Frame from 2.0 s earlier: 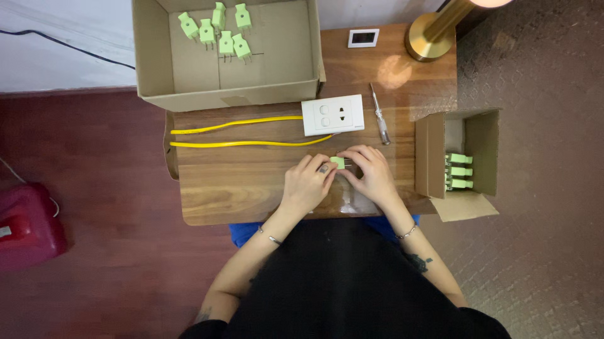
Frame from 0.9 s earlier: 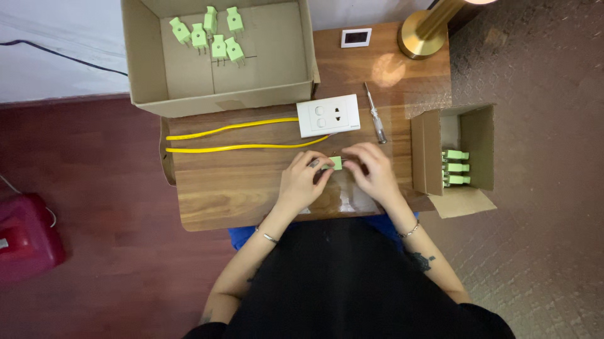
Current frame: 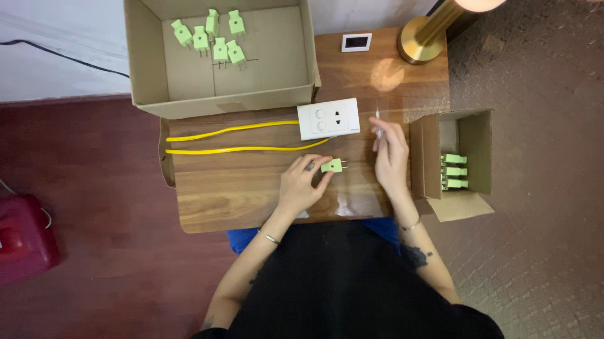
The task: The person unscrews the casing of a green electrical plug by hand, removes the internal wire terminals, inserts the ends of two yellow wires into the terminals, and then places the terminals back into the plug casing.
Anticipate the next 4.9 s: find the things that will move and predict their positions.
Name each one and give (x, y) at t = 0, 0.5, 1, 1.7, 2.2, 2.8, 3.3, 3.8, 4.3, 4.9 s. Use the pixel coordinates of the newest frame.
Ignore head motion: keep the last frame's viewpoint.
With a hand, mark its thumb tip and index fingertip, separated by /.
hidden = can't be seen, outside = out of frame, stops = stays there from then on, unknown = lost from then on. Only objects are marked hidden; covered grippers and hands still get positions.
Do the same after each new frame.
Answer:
clear-handled tester screwdriver: (378, 127) (368, 164) (356, 164) (350, 166) (357, 160) (380, 134) (380, 121) stops
right hand: (386, 135)/(370, 121) (347, 164)/(349, 160) (338, 164)/(341, 167) (334, 163)/(334, 166) (339, 162)/(341, 165) (367, 145)/(377, 129) (376, 133)/(380, 124) (365, 149)/(361, 143) (339, 177)/(338, 159) (337, 173)/(336, 160)

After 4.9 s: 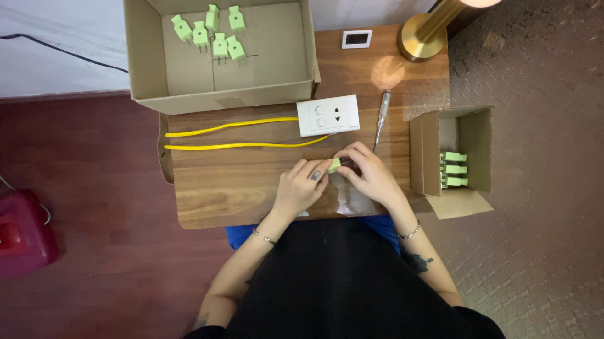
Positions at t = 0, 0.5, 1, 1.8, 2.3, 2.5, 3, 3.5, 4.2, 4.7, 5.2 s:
light green plug: (333, 166) (323, 147) stops
clear-handled tester screwdriver: (381, 118) (381, 118) (381, 118) (381, 118) (381, 118) (383, 114) (383, 128) (360, 158) (353, 161) stops
left hand: (326, 172)/(331, 161) (322, 155)/(322, 147) (323, 156)/(321, 148) stops
right hand: (337, 169)/(336, 157) (341, 154)/(338, 151) (337, 154)/(336, 153) (330, 154)/(332, 154) (375, 121)/(377, 111) (378, 108)/(389, 91) (383, 127)/(385, 112) (367, 166)/(370, 161) (359, 169)/(359, 163) (357, 169)/(358, 163) (353, 167)/(356, 159)

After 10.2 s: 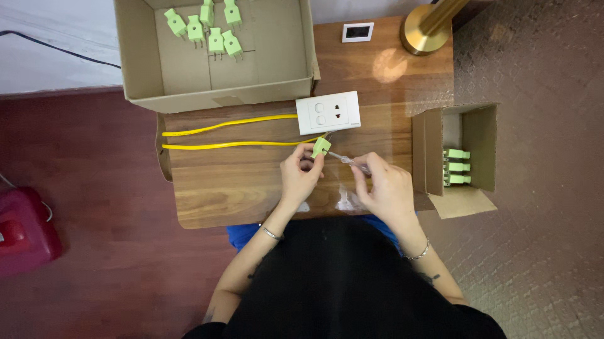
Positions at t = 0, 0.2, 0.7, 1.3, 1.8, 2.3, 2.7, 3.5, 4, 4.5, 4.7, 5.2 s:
light green plug: (321, 147) (321, 148) (319, 148) (322, 147) (323, 149) (353, 157) (463, 145) hidden hidden hidden hidden hidden
clear-handled tester screwdriver: (351, 162) (349, 161) (347, 162) (384, 149) (381, 124) (375, 123) stops
left hand: (321, 156)/(320, 150) (321, 156)/(320, 150) (319, 157)/(317, 148) (321, 155)/(319, 147) (324, 155)/(321, 150) (350, 167)/(350, 150) (467, 151)/(483, 139) (449, 158)/(450, 155) (458, 150)/(457, 154) (458, 148)/(462, 154) (458, 149)/(460, 156) (470, 156)/(479, 159)
right hand: (355, 170)/(358, 167) (352, 169)/(357, 165) (344, 164)/(357, 169) (390, 149)/(392, 148) (379, 132)/(389, 133) (375, 133)/(382, 127) (376, 140)/(389, 121) (378, 133)/(390, 119) stops

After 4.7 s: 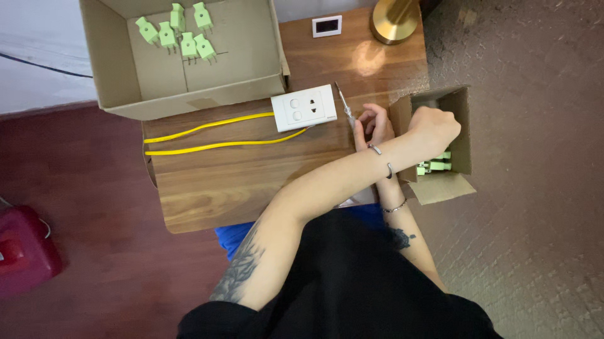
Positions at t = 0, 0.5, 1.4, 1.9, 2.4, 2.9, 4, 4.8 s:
clear-handled tester screwdriver: (348, 112) (348, 112) (348, 112) (348, 112) (348, 112) (348, 112) (356, 119) (322, 136)
light green plug: (205, 47) (205, 47) (207, 47) (217, 36) (294, 147) (310, 151) stops
left hand: (439, 134)/(440, 140) (444, 138)/(453, 141) (199, 58)/(212, 42) (219, 56)/(224, 30) (302, 161)/(293, 141) (314, 160)/(305, 145) stops
right hand: (356, 122)/(364, 106) (358, 122)/(365, 107) (359, 122)/(364, 109) (358, 122)/(363, 109) (358, 124)/(364, 109) (358, 124)/(363, 109) (356, 125)/(363, 123) (315, 138)/(322, 129)

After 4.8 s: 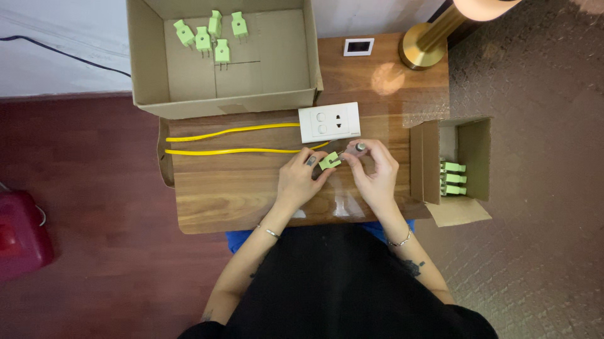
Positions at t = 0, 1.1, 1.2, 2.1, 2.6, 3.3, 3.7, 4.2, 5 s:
clear-handled tester screwdriver: (350, 152) (344, 152) (344, 151) (337, 163) (339, 160) stops
right hand: (344, 152)/(351, 145) (333, 153)/(340, 145) (333, 152)/(341, 145) (345, 164)/(325, 154) (328, 169)/(335, 157) (329, 164)/(331, 156) (325, 170)/(330, 149) (340, 158)/(325, 148) (344, 156)/(327, 149)

